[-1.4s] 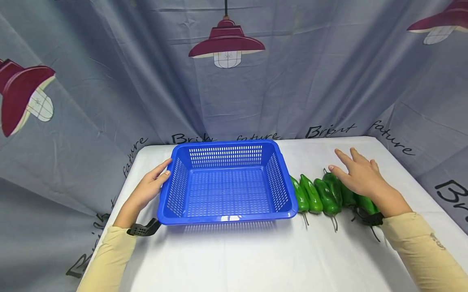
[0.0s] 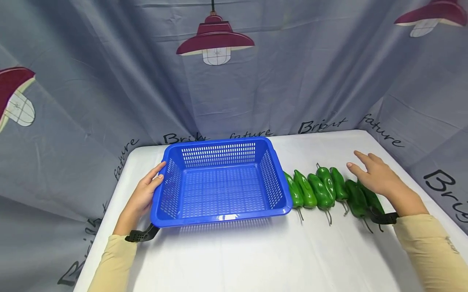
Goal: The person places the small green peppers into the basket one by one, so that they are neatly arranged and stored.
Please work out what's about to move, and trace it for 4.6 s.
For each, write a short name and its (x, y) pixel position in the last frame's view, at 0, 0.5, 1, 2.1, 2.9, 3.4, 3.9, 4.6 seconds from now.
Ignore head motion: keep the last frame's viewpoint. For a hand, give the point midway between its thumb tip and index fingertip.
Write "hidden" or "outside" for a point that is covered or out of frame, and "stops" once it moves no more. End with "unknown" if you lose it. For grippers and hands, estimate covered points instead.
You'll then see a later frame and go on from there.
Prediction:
green pepper: (371, 199) (371, 199) (371, 199) (371, 198) (369, 198) (374, 194) (371, 177) (332, 152)
right hand: (359, 157) (386, 167) (389, 181) (375, 187) (372, 188) (378, 186) (377, 168) (339, 142)

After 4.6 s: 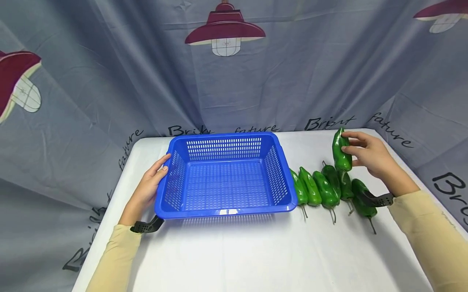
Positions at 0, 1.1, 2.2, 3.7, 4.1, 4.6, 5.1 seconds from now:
green pepper: (341, 151) (252, 151) (207, 165) (191, 180) stops
right hand: (347, 140) (255, 141) (208, 157) (195, 170) (197, 166) (216, 148) (267, 134)

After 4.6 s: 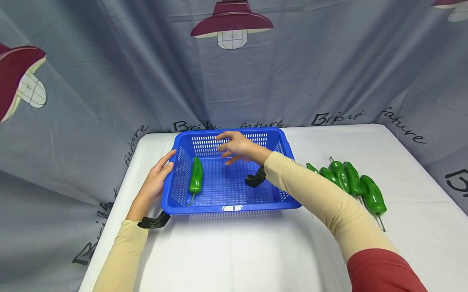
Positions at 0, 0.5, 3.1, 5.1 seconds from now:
right hand: (221, 145) (274, 130) (386, 183) unknown

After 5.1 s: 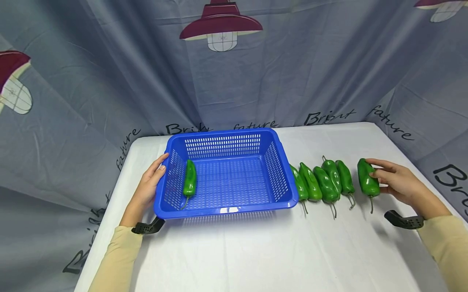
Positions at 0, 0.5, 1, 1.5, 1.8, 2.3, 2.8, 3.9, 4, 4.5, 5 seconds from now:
green pepper: hidden (347, 155) (314, 143) (275, 146) (255, 149) (230, 159) (216, 168) (206, 177) stops

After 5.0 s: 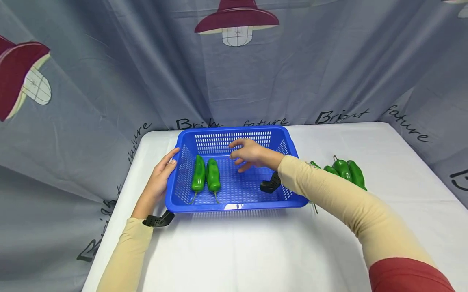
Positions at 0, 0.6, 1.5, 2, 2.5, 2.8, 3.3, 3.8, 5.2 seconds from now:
green pepper: (357, 174) (357, 174) (357, 174) (357, 174) (357, 174) (357, 174) (358, 177) (358, 176) (361, 160)
right hand: (234, 152) (298, 137) (370, 155) (384, 166) (371, 171) (367, 171) (366, 170) (368, 169) (364, 154)

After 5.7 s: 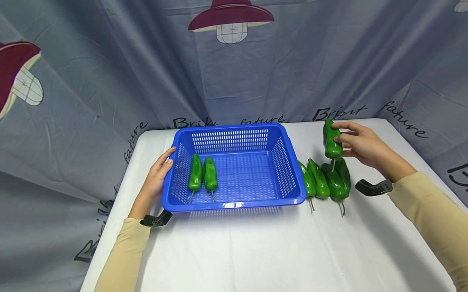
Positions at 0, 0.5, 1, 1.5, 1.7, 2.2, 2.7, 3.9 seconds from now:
green pepper: (332, 140) (294, 137) (264, 146) (240, 153) (233, 157) (228, 167) (226, 169) (220, 174)
right hand: (335, 133) (298, 130) (267, 139) (243, 147) (235, 152) (229, 161) (226, 163) (223, 168)

